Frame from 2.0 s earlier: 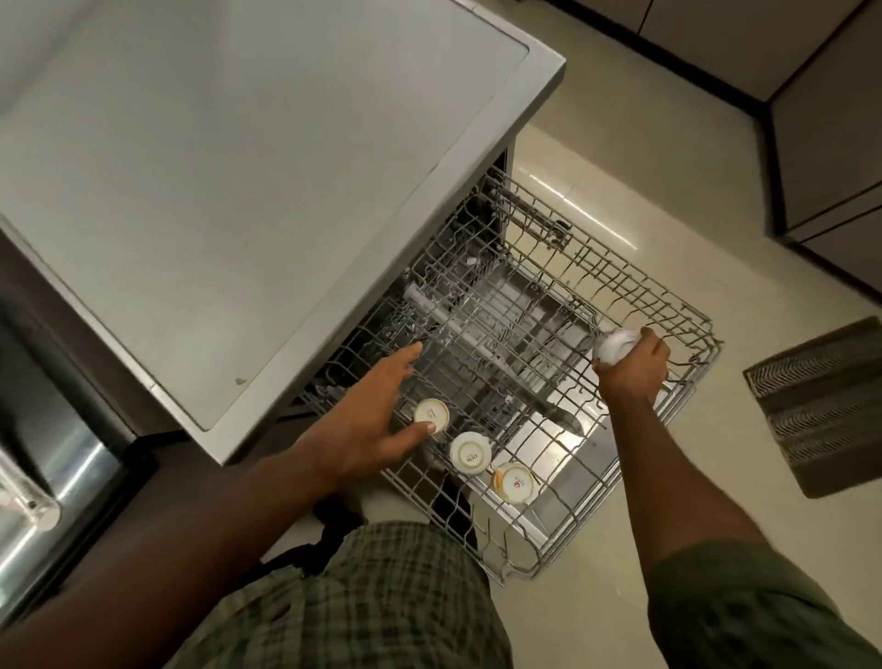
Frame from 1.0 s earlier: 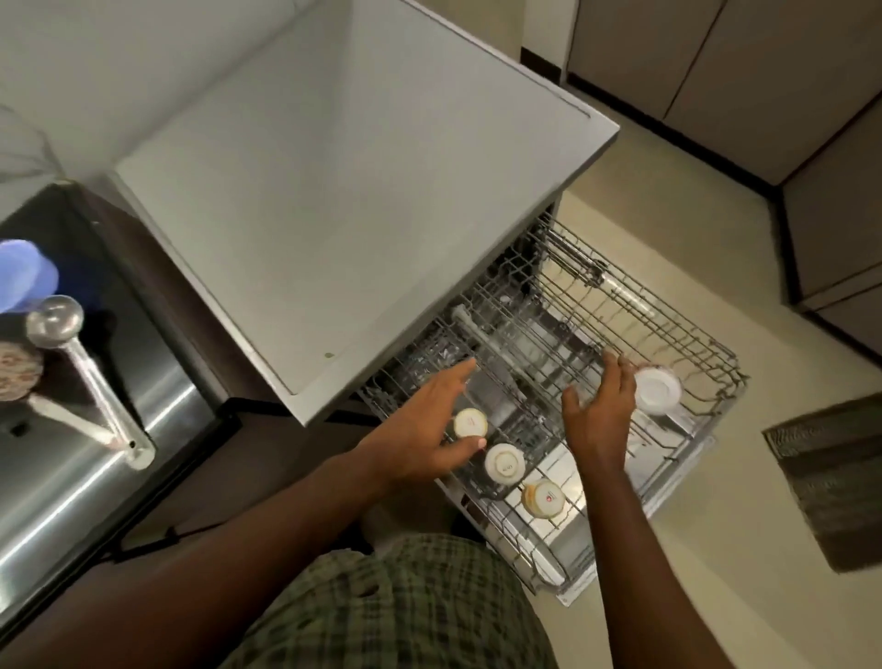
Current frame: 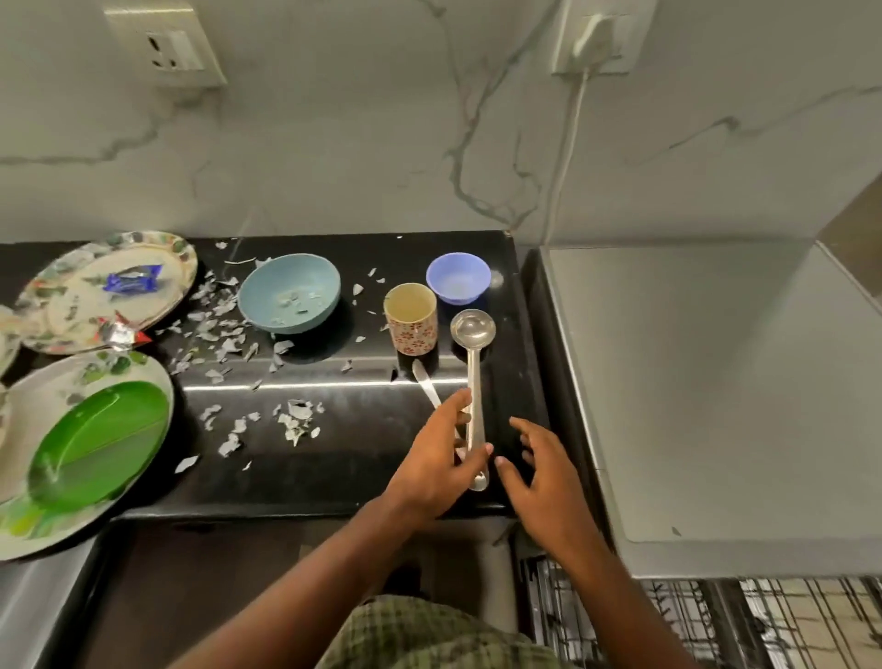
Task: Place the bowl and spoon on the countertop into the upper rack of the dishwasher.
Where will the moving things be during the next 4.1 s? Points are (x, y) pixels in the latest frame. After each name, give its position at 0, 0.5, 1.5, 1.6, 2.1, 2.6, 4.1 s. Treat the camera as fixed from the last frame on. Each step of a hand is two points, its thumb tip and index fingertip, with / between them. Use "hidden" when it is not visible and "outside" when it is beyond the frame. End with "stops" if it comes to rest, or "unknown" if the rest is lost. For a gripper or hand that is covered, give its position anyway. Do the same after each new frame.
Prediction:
floral patterned cup: (411, 319) (411, 319) (411, 319) (416, 316) (408, 314) (587, 465) (655, 596)
left hand: (488, 446)/(472, 393) (437, 434)/(417, 386) (431, 356)/(409, 319) (429, 343)/(387, 298) (438, 328)/(398, 289) (633, 524)/(613, 426) outside
right hand: (497, 460)/(511, 416) (470, 437)/(487, 398) (459, 419)/(492, 393) (461, 416)/(493, 392) (483, 420)/(510, 405) (669, 497)/(614, 477) (664, 633)/(683, 575)

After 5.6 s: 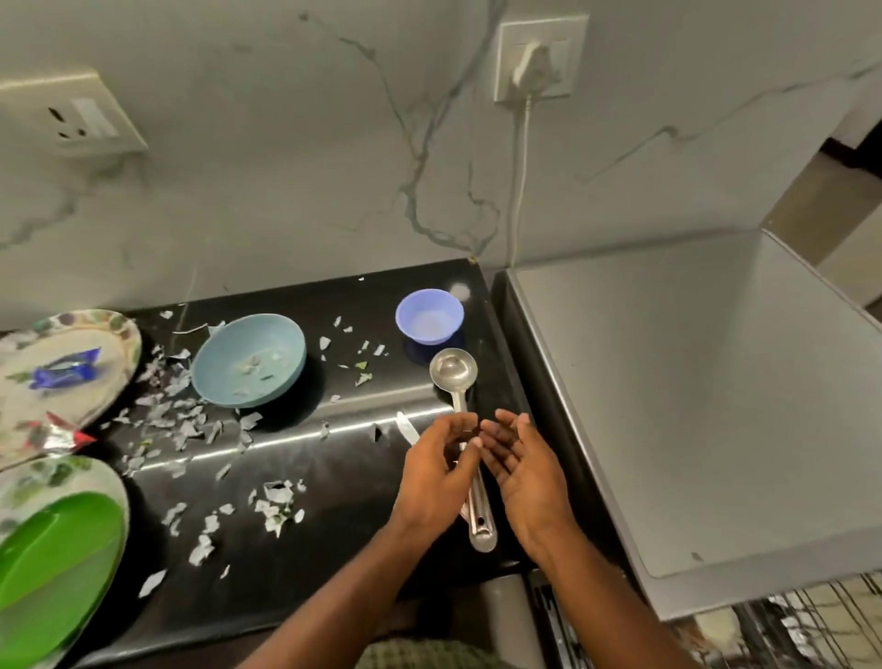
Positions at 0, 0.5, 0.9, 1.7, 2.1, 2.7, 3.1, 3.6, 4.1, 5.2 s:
small lavender bowl: (430, 316) (430, 316) (431, 323) (862, 625) outside outside outside outside stops
left hand: (475, 441)/(476, 420) (411, 352)/(413, 318) (420, 340)/(431, 328) (837, 640)/(854, 641) outside outside outside (860, 642)/(876, 616) (522, 479)/(527, 453) (262, 392)/(267, 387)
right hand: (520, 420)/(494, 416) (536, 427)/(495, 422) (554, 442)/(507, 435) outside/(839, 591) outside outside outside outside (535, 499)/(531, 458) (332, 440)/(327, 419)

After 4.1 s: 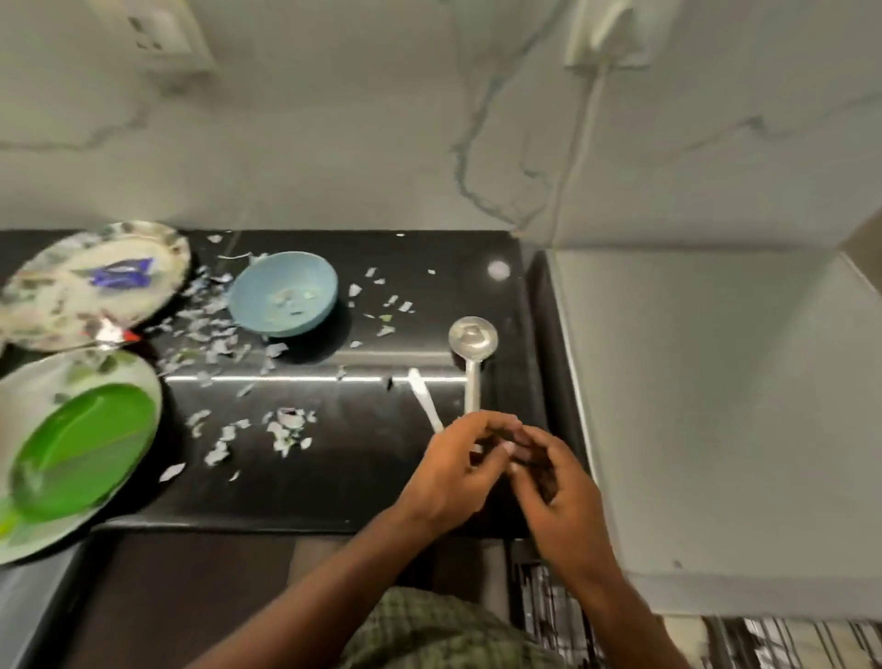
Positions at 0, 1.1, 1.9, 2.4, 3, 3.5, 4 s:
large light blue bowl: (284, 294) (258, 287) (261, 285) (652, 497) outside (831, 641) (807, 623)
left hand: (506, 445)/(515, 422) (277, 326)/(282, 322) (242, 301)/(242, 283) (604, 455)/(646, 473) outside/(837, 663) outside/(797, 641) outside/(792, 639)
right hand: (514, 466)/(518, 427) (333, 380)/(332, 360) (370, 376)/(373, 364) (732, 522)/(706, 501) outside (879, 651)/(853, 663) (845, 640)/(827, 664)

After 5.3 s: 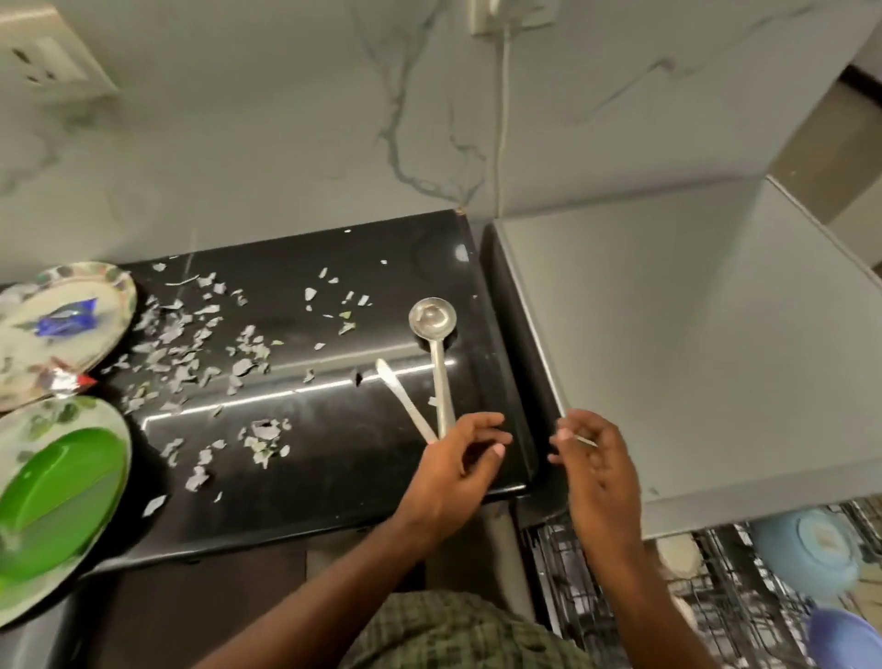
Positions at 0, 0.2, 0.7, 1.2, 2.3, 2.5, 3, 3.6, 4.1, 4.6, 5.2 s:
steel ladle: (441, 379) (441, 379) (418, 376) (303, 455) (430, 435) (511, 425) (706, 535) (739, 655) (707, 642) (703, 648) (715, 657)
small steel knife: (408, 403) (408, 403) (408, 403) (403, 400) (446, 464) hidden hidden hidden hidden hidden hidden
left hand: (497, 447)/(498, 417) (408, 422)/(409, 399) (376, 401)/(376, 389) (275, 402)/(302, 413) (446, 399)/(461, 421) (532, 416)/(550, 441) (749, 560)/(771, 583) outside (749, 668)/outside outside outside
right hand: (562, 433)/(566, 414) (449, 423)/(467, 399) (422, 383)/(420, 406) (409, 426)/(427, 406) (445, 476)/(454, 472) (518, 466)/(526, 442) (741, 592)/(710, 579) outside outside outside outside

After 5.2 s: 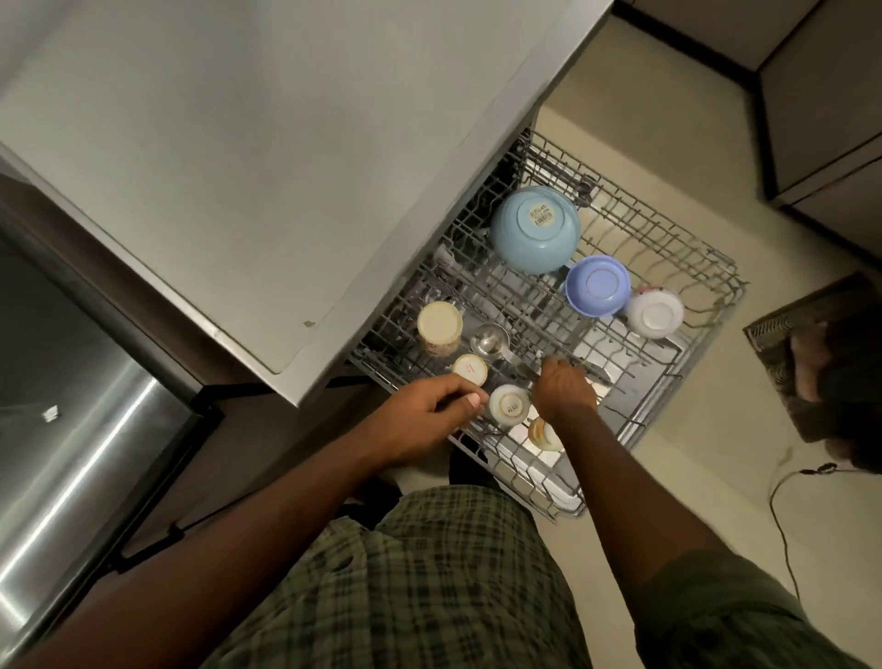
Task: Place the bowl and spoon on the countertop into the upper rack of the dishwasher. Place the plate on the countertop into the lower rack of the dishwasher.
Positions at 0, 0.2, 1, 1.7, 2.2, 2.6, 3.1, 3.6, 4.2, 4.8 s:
left hand: (477, 397)/(488, 397) (459, 385)/(470, 387) (42, 489)/(73, 474) (70, 546)/(91, 544) (236, 535)/(255, 529) (367, 545)/(382, 537) (462, 566)/(473, 565) (592, 575)/(597, 574) (748, 574)/(757, 566) (663, 497)/(675, 494)
right hand: (542, 379)/(550, 367) (526, 368)/(534, 352) (106, 474)/(54, 483) (106, 547)/(59, 553) (253, 532)/(223, 531) (391, 538)/(368, 534) (482, 569)/(459, 559) (617, 588)/(594, 581) (825, 536)/(809, 540) (760, 421)/(743, 422)

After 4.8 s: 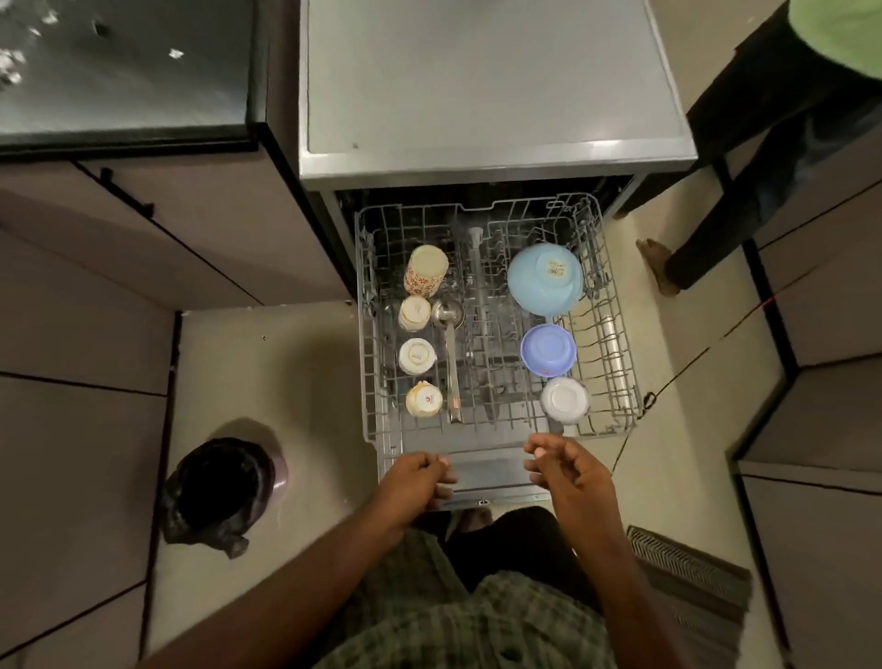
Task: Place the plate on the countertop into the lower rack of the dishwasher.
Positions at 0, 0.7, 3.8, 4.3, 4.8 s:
grey wire upper dishwasher rack: (491, 326) (494, 331) (414, 217) stops
right hand: (541, 453)/(531, 443) (556, 427)/(552, 431) unknown

